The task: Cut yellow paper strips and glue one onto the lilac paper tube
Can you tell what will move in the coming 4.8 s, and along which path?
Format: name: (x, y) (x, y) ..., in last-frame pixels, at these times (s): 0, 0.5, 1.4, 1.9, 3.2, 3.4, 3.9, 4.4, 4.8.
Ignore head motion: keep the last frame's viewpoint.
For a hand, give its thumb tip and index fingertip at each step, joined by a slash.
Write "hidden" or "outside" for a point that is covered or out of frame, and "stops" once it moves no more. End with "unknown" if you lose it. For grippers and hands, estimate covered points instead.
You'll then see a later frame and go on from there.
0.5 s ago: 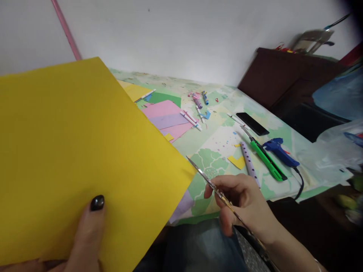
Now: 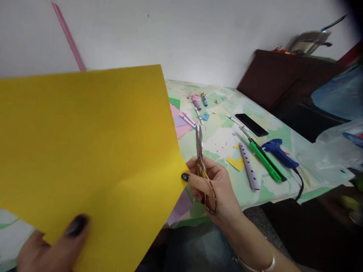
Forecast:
yellow paper sheet: (94, 155) (92, 188) (68, 224) (83, 216) (95, 214) (95, 215) (92, 216) stops
gold-handled scissors: (202, 170) (190, 178) (180, 209) (181, 214) (181, 211) (180, 211) (181, 211) (187, 214) (184, 213)
right hand: (180, 177)/(188, 168) (165, 184)/(174, 171) (160, 212)/(178, 205) (158, 219)/(180, 219) (161, 216)/(179, 213) (161, 215)/(179, 208) (160, 217)/(178, 212) (163, 214)/(181, 221) (171, 210)/(180, 213)

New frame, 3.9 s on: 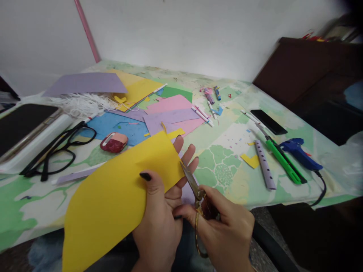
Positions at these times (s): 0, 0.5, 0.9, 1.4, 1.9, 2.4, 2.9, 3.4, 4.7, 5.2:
yellow paper sheet: (118, 195) (120, 194) (118, 194) (120, 194) (119, 194) (118, 194) (121, 195) (121, 194) (126, 198) (125, 198)
left hand: (149, 160)/(160, 143) (165, 157)/(168, 138) (165, 157)/(165, 137) (165, 163)/(169, 142) (164, 163)/(159, 139) (163, 163)/(167, 141) (167, 159)/(170, 140) (167, 160)/(170, 140) (172, 167)/(176, 149) (171, 168)/(174, 148)
right hand: (179, 205)/(193, 202) (180, 202)/(196, 211) (186, 200)/(195, 204) (191, 194)/(194, 201) (190, 195)/(193, 201) (191, 192)/(195, 201) (189, 196)/(193, 203) (188, 196)/(193, 203) (185, 203)/(192, 216) (180, 201)/(187, 212)

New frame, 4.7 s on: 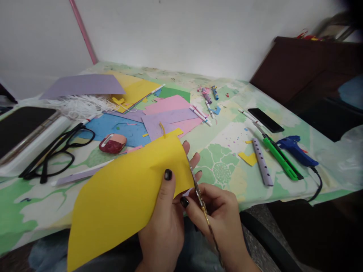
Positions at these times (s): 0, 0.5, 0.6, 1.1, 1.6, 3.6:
yellow paper sheet: (126, 196) (125, 197) (125, 197) (119, 197) (115, 205) hidden
gold-handled scissors: (202, 202) (201, 202) (201, 202) (202, 200) (204, 206) (213, 192)
right hand: (184, 201)/(191, 213) (179, 199)/(186, 209) (178, 200)/(187, 210) (176, 205)/(186, 208) (179, 209)/(193, 217) (190, 197)/(198, 205)

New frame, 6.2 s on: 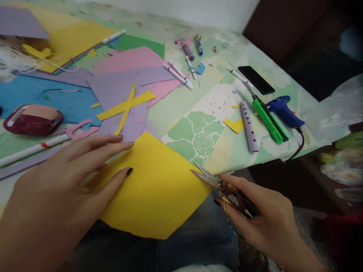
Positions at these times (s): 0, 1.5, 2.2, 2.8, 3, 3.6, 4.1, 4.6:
yellow paper sheet: hidden (163, 193) (160, 188) (153, 183) (148, 201) (148, 225) (158, 232) (162, 231)
gold-handled scissors: (221, 187) (219, 189) (222, 184) (214, 187) (207, 183) (223, 172) (231, 185) (228, 187)
right hand: (228, 197)/(221, 179) (224, 200)/(218, 180) (207, 188)/(216, 176) (193, 195)/(205, 170) (186, 189)/(197, 169) (206, 188)/(219, 168) (212, 208)/(230, 176) (213, 209)/(223, 177)

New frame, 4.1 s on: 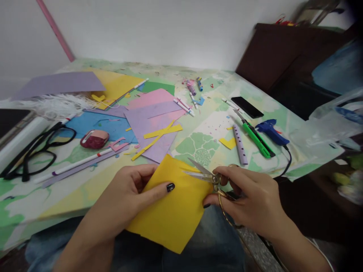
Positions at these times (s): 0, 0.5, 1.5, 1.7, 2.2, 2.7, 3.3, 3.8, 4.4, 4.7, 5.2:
yellow paper sheet: (170, 206) (172, 207) (173, 217) (172, 217) (172, 217) (175, 212) (173, 213) (173, 213) (175, 213) (173, 214) (172, 212)
gold-handled scissors: (217, 181) (215, 183) (215, 187) (215, 187) (216, 187) (219, 182) (212, 184) (213, 185) (213, 185) (209, 185) (208, 186)
left hand: (176, 189)/(178, 175) (175, 187)/(180, 173) (179, 192)/(182, 176) (179, 191)/(182, 178) (178, 193)/(182, 179) (180, 188)/(187, 172) (185, 190)/(190, 177) (186, 188)/(190, 183) (189, 187)/(191, 186) (190, 189)/(192, 191) (189, 190)/(191, 197)
right hand: (205, 196)/(216, 176) (205, 197)/(213, 178) (202, 205)/(215, 183) (203, 205)/(215, 185) (206, 202)/(216, 181) (206, 197)/(220, 180) (200, 202)/(216, 184) (202, 196)/(218, 188) (198, 201)/(215, 184) (195, 207)/(212, 185) (199, 192)/(212, 185)

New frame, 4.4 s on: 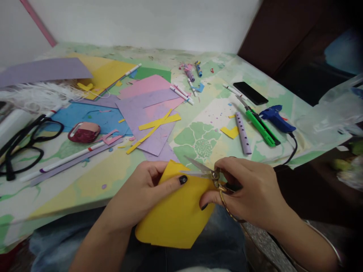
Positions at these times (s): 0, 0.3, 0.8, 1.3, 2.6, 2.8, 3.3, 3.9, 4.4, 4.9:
yellow paper sheet: (175, 209) (173, 209) (171, 208) (170, 211) (178, 190) (182, 200) (175, 180) (166, 192) stops
gold-handled scissors: (216, 177) (211, 178) (210, 178) (211, 179) (231, 154) (240, 150) (234, 149) (209, 159) stops
left hand: (189, 180)/(191, 179) (190, 183)/(193, 184) (189, 184)/(192, 190) (190, 186)/(194, 191) (191, 173)/(184, 158) (179, 193)/(198, 152) (176, 156)/(172, 147) (182, 160)/(182, 154) (182, 162)/(183, 155) (181, 163)/(183, 156)
right hand: (199, 195)/(218, 176) (196, 202)/(214, 177) (200, 186)/(214, 177) (202, 185)/(218, 182) (204, 165)/(222, 155) (210, 165)/(227, 153) (215, 162)/(228, 151) (200, 178)/(210, 160) stops

